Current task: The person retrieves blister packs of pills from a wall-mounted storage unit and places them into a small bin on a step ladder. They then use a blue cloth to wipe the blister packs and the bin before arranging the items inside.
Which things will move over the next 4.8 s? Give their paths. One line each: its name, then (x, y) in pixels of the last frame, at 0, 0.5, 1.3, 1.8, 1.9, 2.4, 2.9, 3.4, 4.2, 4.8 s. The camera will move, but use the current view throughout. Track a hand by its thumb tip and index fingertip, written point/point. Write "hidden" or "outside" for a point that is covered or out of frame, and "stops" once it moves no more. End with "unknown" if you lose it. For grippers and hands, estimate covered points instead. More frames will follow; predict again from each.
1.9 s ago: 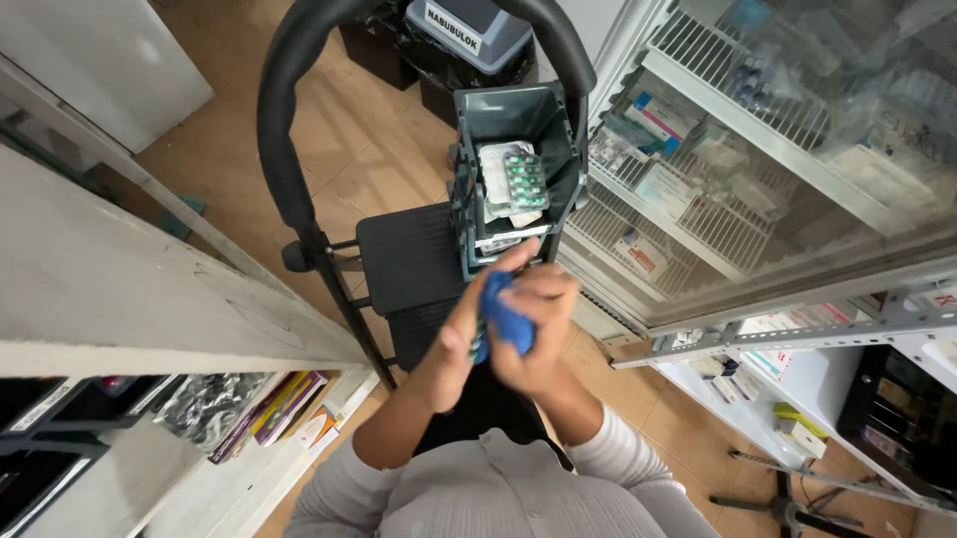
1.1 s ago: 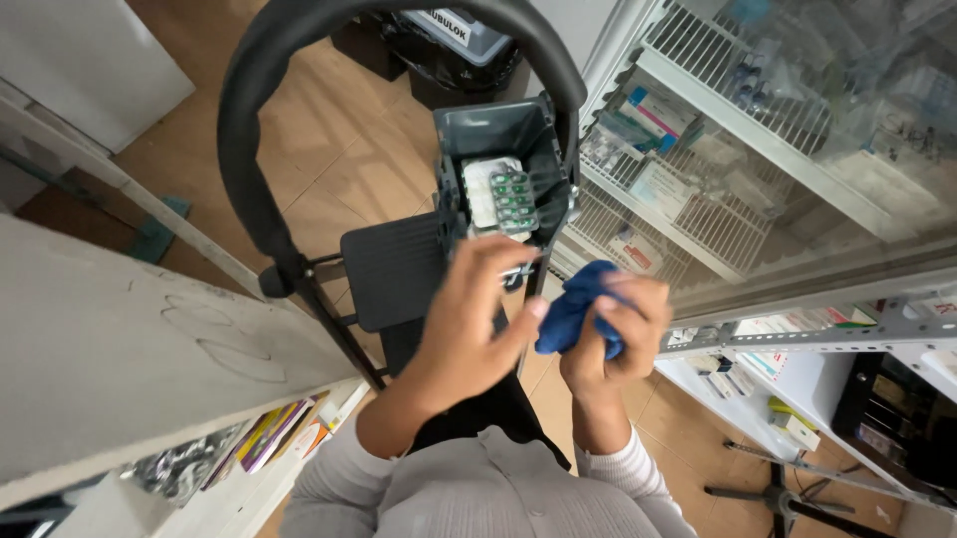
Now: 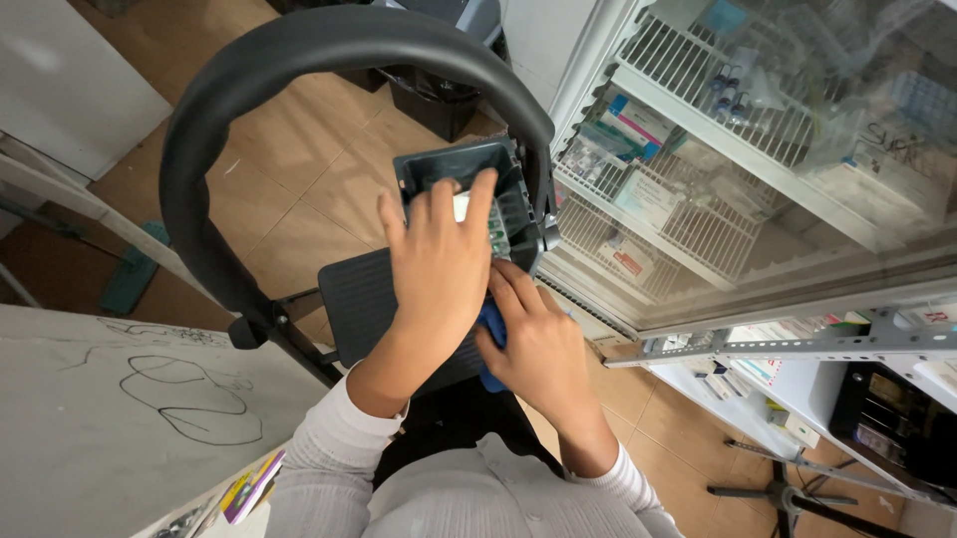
blue cloth: (492, 341) (496, 344) (550, 323) (490, 331) (482, 334) (480, 351) (492, 402) outside outside outside
stack of gray bins with green pills: (486, 194) (486, 194) (486, 194) (470, 205) (469, 205) (474, 220) (501, 258) (517, 386) (353, 512) (224, 527)
blister pack of green pills: (465, 211) (459, 227) (441, 211) stops
left hand: (478, 227)/(484, 169) (453, 262)/(436, 226) (414, 292)/(382, 236) (432, 320)/(410, 274) (432, 323)/(409, 279) (432, 347)/(419, 310) (427, 393)/(417, 365) outside/(387, 513) outside outside
right hand: (480, 328)/(488, 267) (485, 330)/(488, 272) (529, 295)/(552, 287) (476, 297)/(496, 283) (470, 296)/(487, 283) (474, 311)/(492, 315) (494, 365)/(513, 367) (512, 506)/(533, 510) outside outside

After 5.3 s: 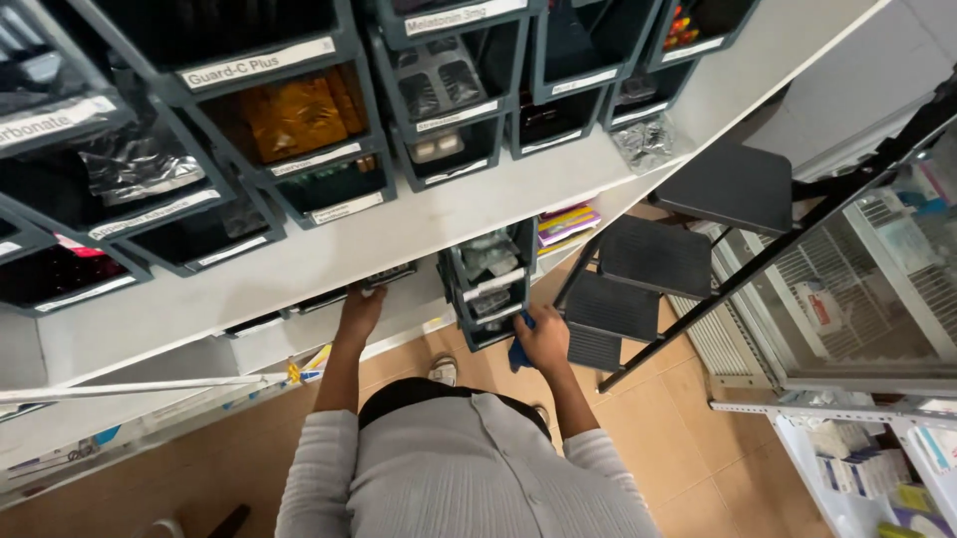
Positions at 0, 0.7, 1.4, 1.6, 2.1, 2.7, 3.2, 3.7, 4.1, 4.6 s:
blue cloth: (517, 348) (496, 318) (486, 305) (488, 307) (483, 302) (474, 287) (462, 274) (449, 308) (445, 296) (450, 291)
stack of gray bins with green pills: (490, 281) (475, 274) (474, 270) (478, 272) (471, 272) (454, 264) (441, 257) (441, 254) hidden hidden
gray bin with pale yellow tablets: (389, 275) (385, 278) (391, 289) (386, 297) (386, 303) (380, 308) (377, 307) (377, 296) (369, 303) (363, 307)
left hand: (385, 284)/(361, 271) (381, 291)/(356, 277) (378, 300)/(366, 297) (370, 306)/(359, 296) (376, 320)/(366, 316) (374, 324)/(365, 320) (372, 326)/(360, 321) (366, 323)/(358, 312) (362, 332)/(351, 319) (360, 335)/(349, 326)
right hand: (516, 317)/(526, 313) (494, 291)/(500, 284) (488, 279)/(499, 279) (493, 282)/(504, 282) (488, 272)/(497, 267) (472, 256)/(484, 251) (463, 237)/(478, 241) (430, 280)/(434, 259) (429, 267)/(439, 247) (433, 262)/(441, 252)

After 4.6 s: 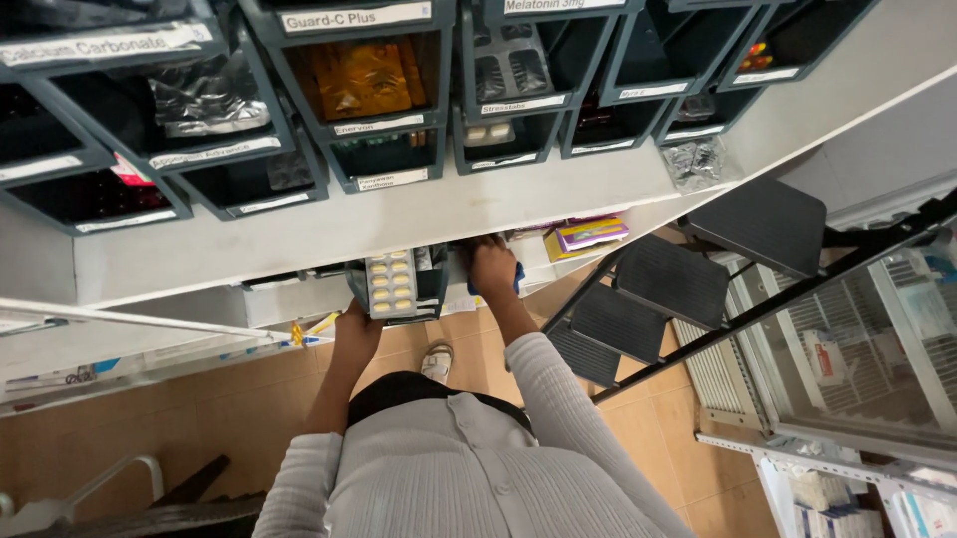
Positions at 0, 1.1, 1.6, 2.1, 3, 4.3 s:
blue cloth: (477, 284) (508, 376) (613, 443) (790, 505) (918, 320) outside
gray bin with pale yellow tablets: (399, 284) (427, 313) (545, 338) (718, 345) (904, 203) outside
gray bin with silver-pink blister packs: hidden hidden hidden (666, 414) (813, 275) (875, 248)
gray bin for yellow-gray capsules: hidden hidden hidden (639, 420) (777, 285) (801, 231)
left hand: (382, 311)/(372, 299) (418, 366)/(403, 354) (507, 394)/(505, 388) (647, 387)/(647, 370) (767, 254)/(757, 249) (844, 267)/(825, 254)
right hand: (466, 251)/(475, 243) (480, 361)/(479, 318) (595, 419)/(594, 371) (782, 466)/(799, 429) (906, 282)/outside outside

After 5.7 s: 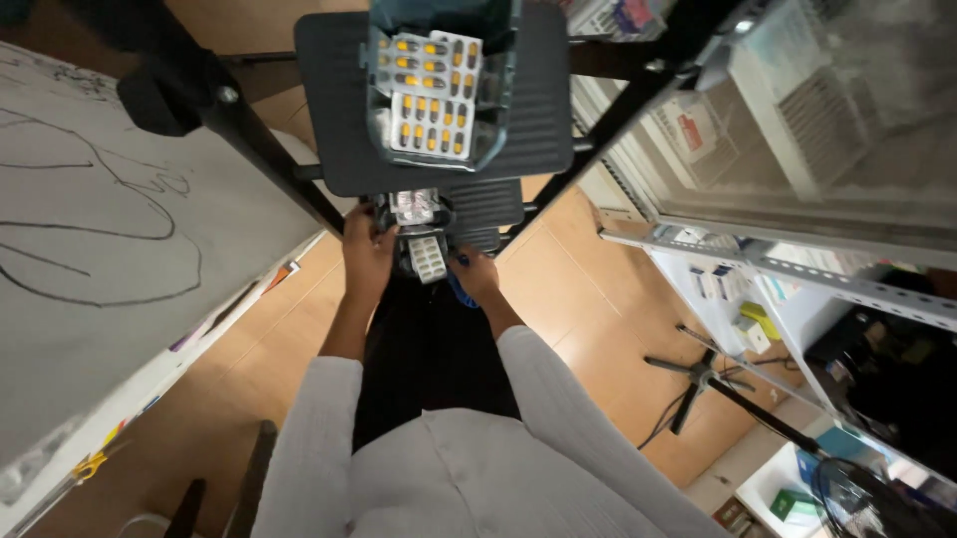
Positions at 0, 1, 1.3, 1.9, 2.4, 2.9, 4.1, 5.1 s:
blue cloth: (464, 287) (499, 279) (538, 245) (556, 273) (559, 270) (560, 270) (593, 226) (593, 233)
gray bin with pale yellow tablets: (426, 257) (444, 293) (452, 309) stops
gray bin with silver-pink blister packs: (413, 209) (439, 228) stops
gray bin for yellow-gray capsules: (441, 82) (441, 82) (441, 82) (441, 82) (441, 82) (441, 82) (552, 113) (571, 100)
bunch of yellow-gray capsule blister packs: (428, 97) (428, 97) (428, 97) (488, 109) (492, 128) (518, 117) (438, 131) (430, 154)
left hand: (395, 226)/(376, 208) (427, 234)/(419, 208) (495, 132)/(524, 56) (483, 109)/(495, 47) (485, 138)/(494, 76) (494, 117)/(513, 80) (454, 135)/(402, 87) (555, 108)/(554, 74)
right hand: (448, 259)/(458, 249) (507, 251)/(507, 242) (562, 203)/(559, 189) (575, 223)/(568, 210) (560, 221)/(558, 204) (559, 226)/(558, 205) (589, 188)/(606, 164) (581, 198)/(611, 153)

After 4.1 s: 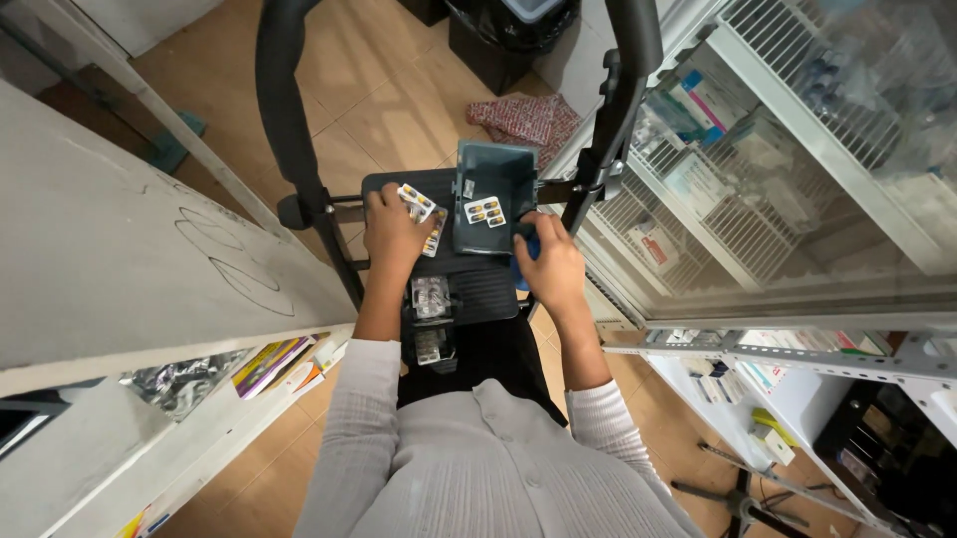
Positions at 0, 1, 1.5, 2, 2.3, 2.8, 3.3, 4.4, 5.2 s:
blue cloth: (526, 262) (528, 267) (525, 262) (579, 241) (528, 246) (563, 255) (572, 269) (526, 270) (469, 309)
six-capsule blister pack: (483, 212) hidden hidden (513, 214) (511, 218) (508, 226) (516, 242) hidden (431, 233)
left hand: (434, 220)/(397, 192) (501, 197)/(498, 177) (505, 213)/(504, 206) (511, 210)/(517, 191) (525, 243)/(528, 217) (506, 238)/(509, 217) (503, 246)/(510, 223) (493, 236)/(506, 233) (407, 213)/(436, 233)
right hand: (519, 237)/(527, 219) (516, 244)/(529, 213) (515, 249)/(523, 215) (588, 221)/(603, 202) (497, 258)/(523, 222) (555, 238)/(566, 223) (571, 255)/(582, 227) (501, 269)/(515, 243) (449, 301)/(447, 283)

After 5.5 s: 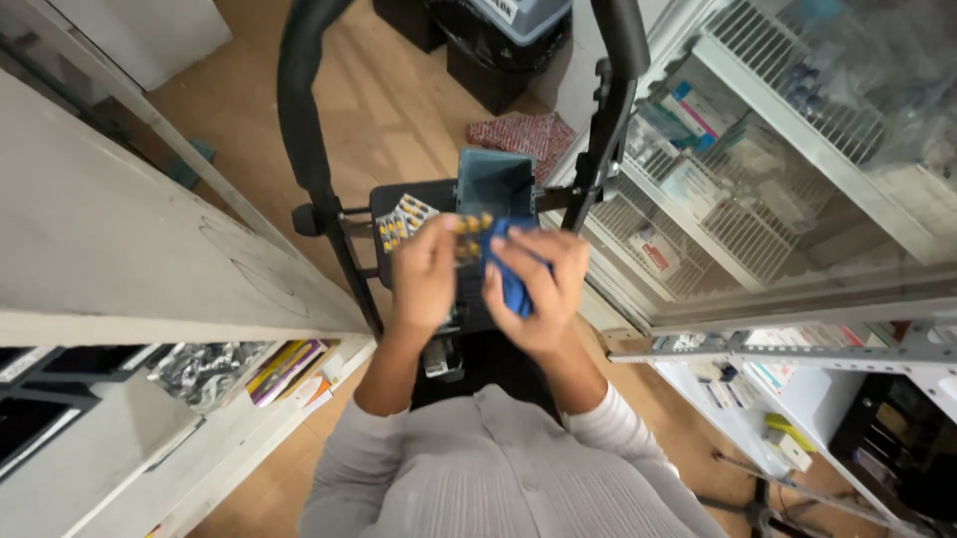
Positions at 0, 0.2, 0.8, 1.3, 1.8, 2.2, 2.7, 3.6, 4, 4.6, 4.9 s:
blue cloth: (511, 269) (554, 255) (541, 248) (575, 246) (548, 233) (519, 237) (534, 239) (534, 234) (575, 257) (528, 261) (517, 268)
six-capsule blister pack: (470, 238) (480, 226) (506, 198) (522, 180) (510, 188) (496, 197) stops
left hand: (446, 222)/(460, 227) (518, 257)/(516, 262) (519, 246)/(514, 248) (512, 173)/(509, 156) (511, 167)/(536, 166) (482, 191)/(534, 176) (499, 213)/(518, 195) (468, 201)/(498, 186) (517, 164)/(512, 135) (405, 202)/(394, 175) (404, 247)/(403, 203)
right hand: (489, 258)/(496, 240) (536, 235)/(544, 221) (539, 222)/(540, 207) (580, 221)/(582, 213) (543, 222)/(554, 202) (514, 215)/(520, 203) (532, 223)/(541, 209) (515, 234)/(522, 215) (570, 239)/(578, 226) (518, 252)/(520, 237) (506, 257)/(506, 242)

